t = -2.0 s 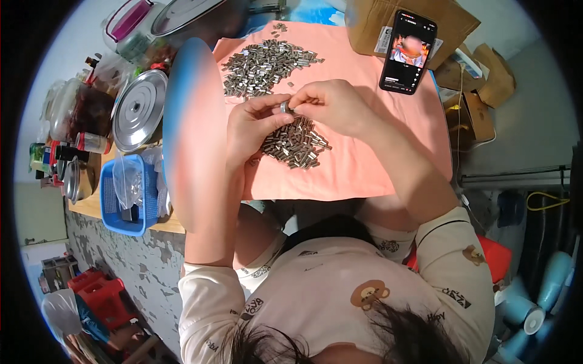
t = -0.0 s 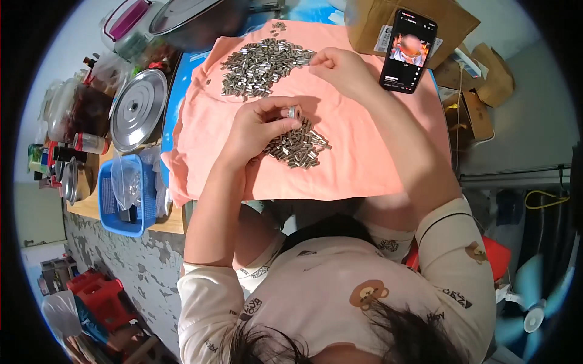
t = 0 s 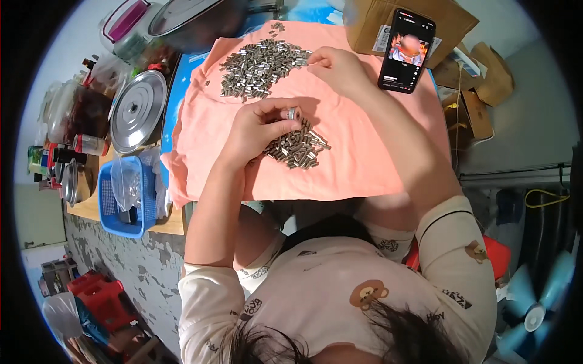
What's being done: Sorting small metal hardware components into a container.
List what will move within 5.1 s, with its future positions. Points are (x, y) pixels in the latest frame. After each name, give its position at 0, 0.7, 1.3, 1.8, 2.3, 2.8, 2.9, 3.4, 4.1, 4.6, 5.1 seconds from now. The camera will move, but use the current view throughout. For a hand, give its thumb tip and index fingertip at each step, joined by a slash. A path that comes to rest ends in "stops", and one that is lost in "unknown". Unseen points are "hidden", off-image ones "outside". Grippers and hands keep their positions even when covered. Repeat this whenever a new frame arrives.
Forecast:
small round metal ring gauge: (292, 114) (284, 105) (278, 106) (289, 111) (283, 105) (281, 104) (280, 104) (289, 109) (280, 103) (277, 105) (287, 108)
left hand: (295, 123)/(297, 104) (287, 114)/(286, 96) (284, 113)/(283, 96) (291, 121)/(293, 102) (287, 115)/(287, 97) (284, 112)/(284, 94) (284, 112)/(283, 95) (289, 119)/(289, 101) (284, 112)/(282, 94) (284, 113)/(281, 95) (291, 117)/(290, 100)
right hand: (307, 69)/(309, 65) (305, 85)/(306, 84) (290, 108)/(292, 103) (301, 70)/(300, 65) (307, 89)/(309, 86) (292, 104)/(292, 102) (289, 106)/(290, 100) (299, 84)/(299, 79) (302, 97)/(303, 95) (290, 107)/(293, 105) (306, 63)/(306, 59)

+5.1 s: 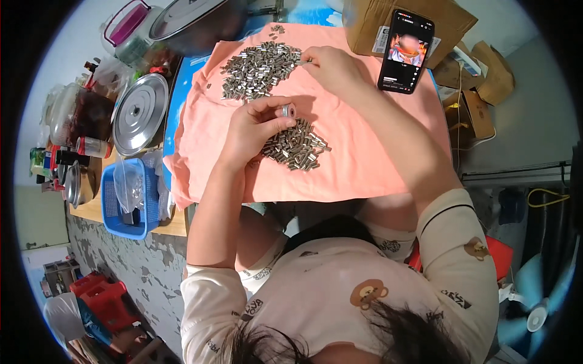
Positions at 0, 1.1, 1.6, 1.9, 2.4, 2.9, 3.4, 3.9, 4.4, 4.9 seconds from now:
right hand: (307, 65)/(307, 61) (292, 107)/(298, 104) (321, 61)/(319, 56) (310, 89)/(310, 87) (290, 109)/(294, 107) (295, 83)/(299, 76) (310, 65)/(309, 61) (314, 71)/(314, 67) (293, 109)/(294, 106) (292, 111)/(293, 107)

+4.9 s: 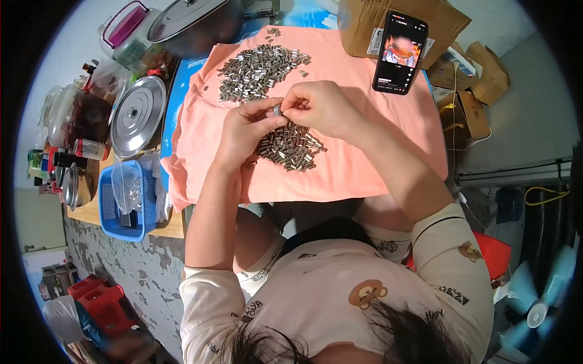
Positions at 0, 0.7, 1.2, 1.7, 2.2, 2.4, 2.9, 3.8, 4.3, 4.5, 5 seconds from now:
right hand: (288, 113)/(290, 109) (309, 75)/(308, 71) (290, 107)/(288, 105) (286, 110)/(291, 109) (288, 106)/(290, 101) (297, 77)/(297, 72) (294, 102)/(294, 102) (299, 80)/(298, 76) (311, 74)/(307, 72) (313, 77)/(310, 76) (299, 101)/(296, 100)

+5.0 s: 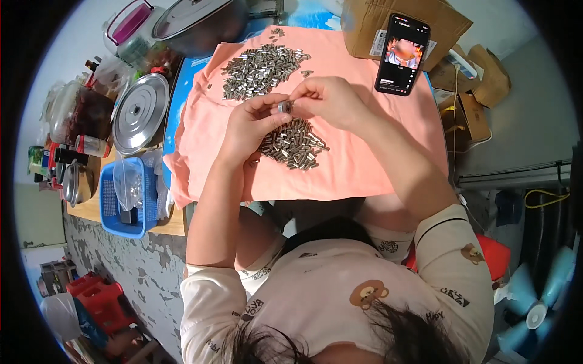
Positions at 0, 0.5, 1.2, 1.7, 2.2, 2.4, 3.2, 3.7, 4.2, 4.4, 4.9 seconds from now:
left hand: (287, 115)/(288, 98) (288, 115)/(287, 99) (288, 120)/(288, 103) (287, 117)/(287, 100) (286, 116)/(285, 100) (286, 116)/(285, 99) (291, 120)/(292, 102) (270, 115)/(270, 99) (259, 111)/(261, 98) (262, 110)/(264, 96) (288, 119)/(291, 101)
right hand: (302, 101)/(299, 100) (293, 110)/(297, 107) (300, 95)/(302, 93) (313, 87)/(313, 85) (292, 109)/(292, 105) (292, 109)/(294, 107) (316, 83)/(317, 81) (281, 114)/(279, 112) (268, 113)/(271, 111) (266, 111)/(266, 107) (291, 114)/(293, 109)

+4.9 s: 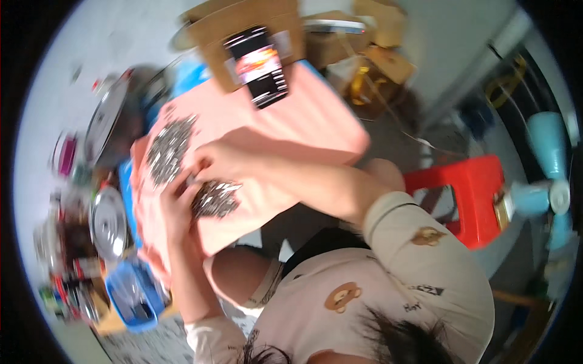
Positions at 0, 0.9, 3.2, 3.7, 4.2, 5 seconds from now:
small round metal ring gauge: (191, 179) (187, 177) (208, 148) stops
right hand: (198, 181)/(197, 175) (195, 172)/(193, 171) (221, 145)/(214, 132) (229, 159)/(224, 150) (220, 190)/(201, 173) (214, 205)/(192, 194)

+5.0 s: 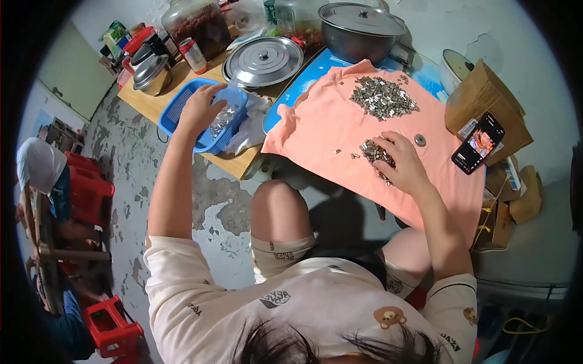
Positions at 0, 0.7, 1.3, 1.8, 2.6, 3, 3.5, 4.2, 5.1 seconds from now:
left hand: (225, 99)/(224, 83) (234, 101)/(219, 103) (261, 95)/(260, 75) (367, 176)/(378, 138) (398, 188)/(409, 159) (404, 189)/(416, 166) (391, 190)/(414, 159) (418, 181)/(429, 158) (414, 183)/(427, 150)
right hand: (379, 164)/(379, 140) (381, 159)/(381, 141) (380, 159)/(381, 140) (412, 132)/(403, 127) (422, 131)/(411, 126) (418, 138)/(415, 128) (419, 146)/(419, 134) (426, 135)/(429, 127) (422, 132)/(424, 126)

